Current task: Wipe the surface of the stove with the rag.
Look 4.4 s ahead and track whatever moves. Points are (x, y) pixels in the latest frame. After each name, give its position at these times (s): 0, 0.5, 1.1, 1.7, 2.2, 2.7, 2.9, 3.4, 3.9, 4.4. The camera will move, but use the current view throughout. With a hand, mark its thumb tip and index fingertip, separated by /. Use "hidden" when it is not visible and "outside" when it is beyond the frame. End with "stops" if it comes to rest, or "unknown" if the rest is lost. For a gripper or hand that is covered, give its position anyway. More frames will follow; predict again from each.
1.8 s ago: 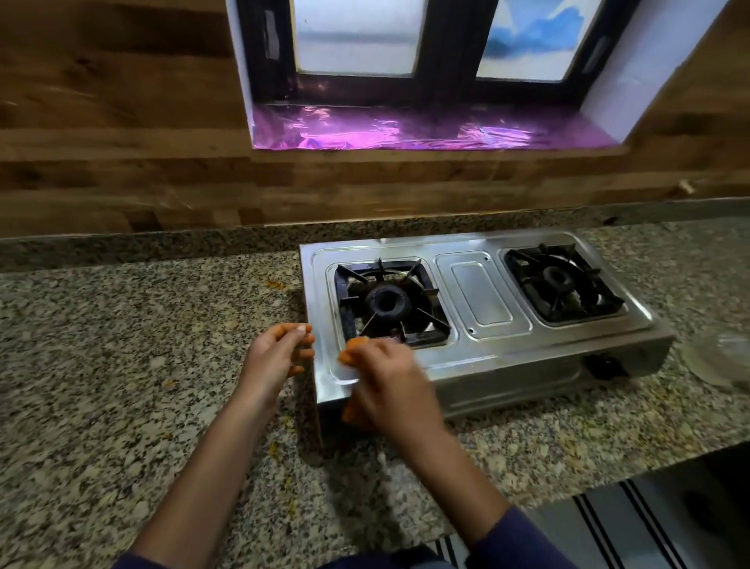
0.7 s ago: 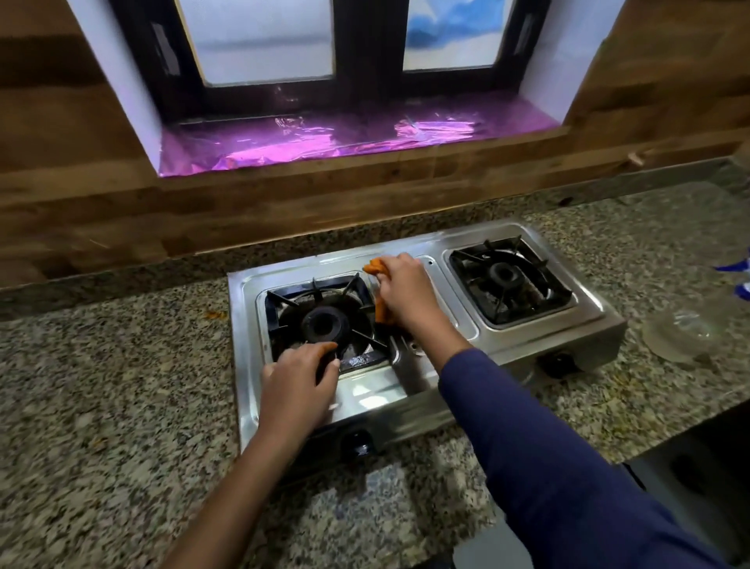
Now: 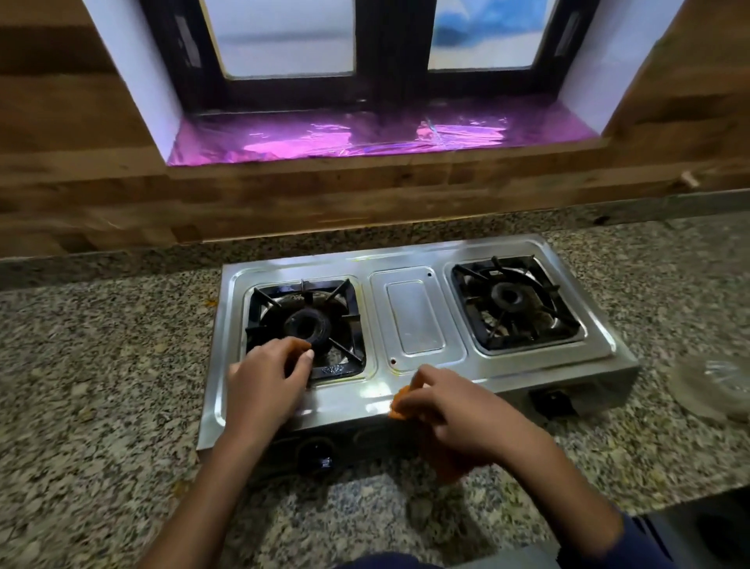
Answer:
orange rag: (424, 434) (387, 277) (378, 306) (402, 297) (363, 273) (436, 427) (426, 348) (441, 423) (361, 376) (417, 344)
left hand: (309, 350)/(310, 345) (351, 349)/(352, 343) (346, 343)/(350, 335) (345, 341)/(349, 335) (343, 340)/(347, 334) (348, 340)/(350, 335) (349, 346)/(351, 341) (349, 346)/(351, 341) (334, 346)/(350, 340) (341, 365)/(349, 354)
right hand: (431, 415)/(392, 406) (392, 261)/(384, 251) (378, 288)/(366, 291) (380, 282)/(393, 286) (364, 250)/(355, 248) (421, 396)/(403, 396) (425, 322)/(408, 315) (431, 395)/(413, 394) (376, 375)/(372, 363) (414, 344)/(426, 328)

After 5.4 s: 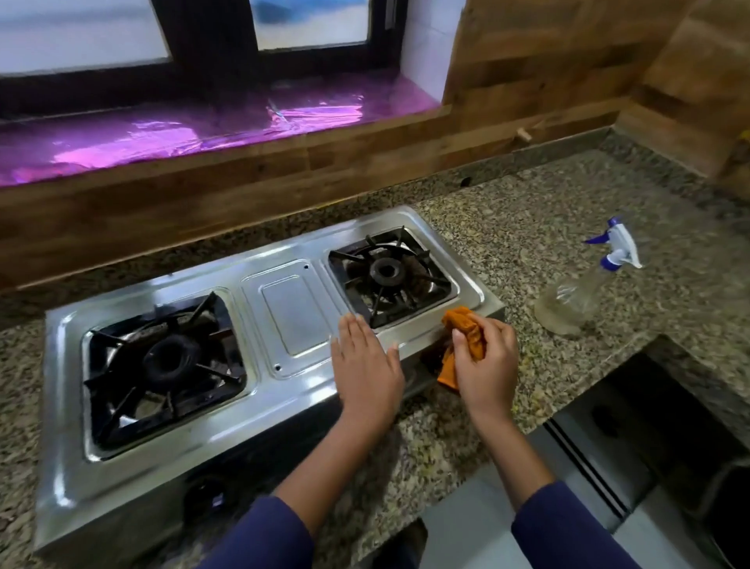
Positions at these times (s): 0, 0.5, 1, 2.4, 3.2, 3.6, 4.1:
orange rag: (461, 343) (436, 330) (483, 301) (495, 324) (414, 409) (359, 383) (435, 354)
left hand: (391, 338)/(355, 314) (416, 352)/(380, 333) (431, 351)/(400, 329) (445, 337)/(447, 334) (413, 373)/(410, 372) (354, 340)/(336, 361) (429, 314)/(414, 329)
right hand: (460, 332)/(470, 318) (430, 324)/(429, 301) (482, 290)/(481, 277) (514, 302)/(509, 288) (413, 360)/(410, 361) (437, 346)/(431, 344) (512, 311)/(505, 307)

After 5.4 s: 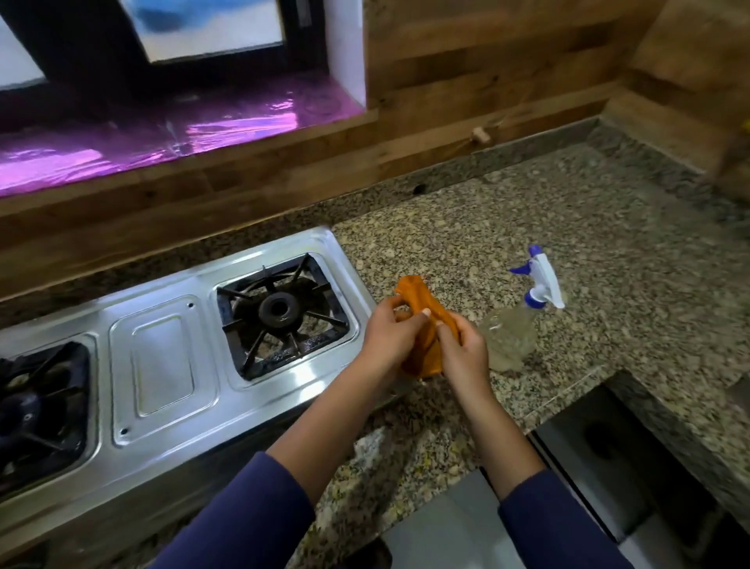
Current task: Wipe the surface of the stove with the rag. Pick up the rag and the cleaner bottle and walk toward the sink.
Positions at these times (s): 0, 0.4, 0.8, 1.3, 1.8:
orange rag: (425, 327) (465, 384) (449, 403) (545, 409) outside
clear spray bottle with white and blue trigger: (519, 319) (519, 319) (516, 321) (637, 384) outside
left hand: (431, 310)/(413, 301) (465, 361)/(459, 357) (454, 377)/(446, 370) (562, 410)/(546, 376) outside
right hand: (437, 319)/(431, 312) (495, 358)/(497, 349) (507, 291)/(526, 292) (661, 363)/(653, 384) outside

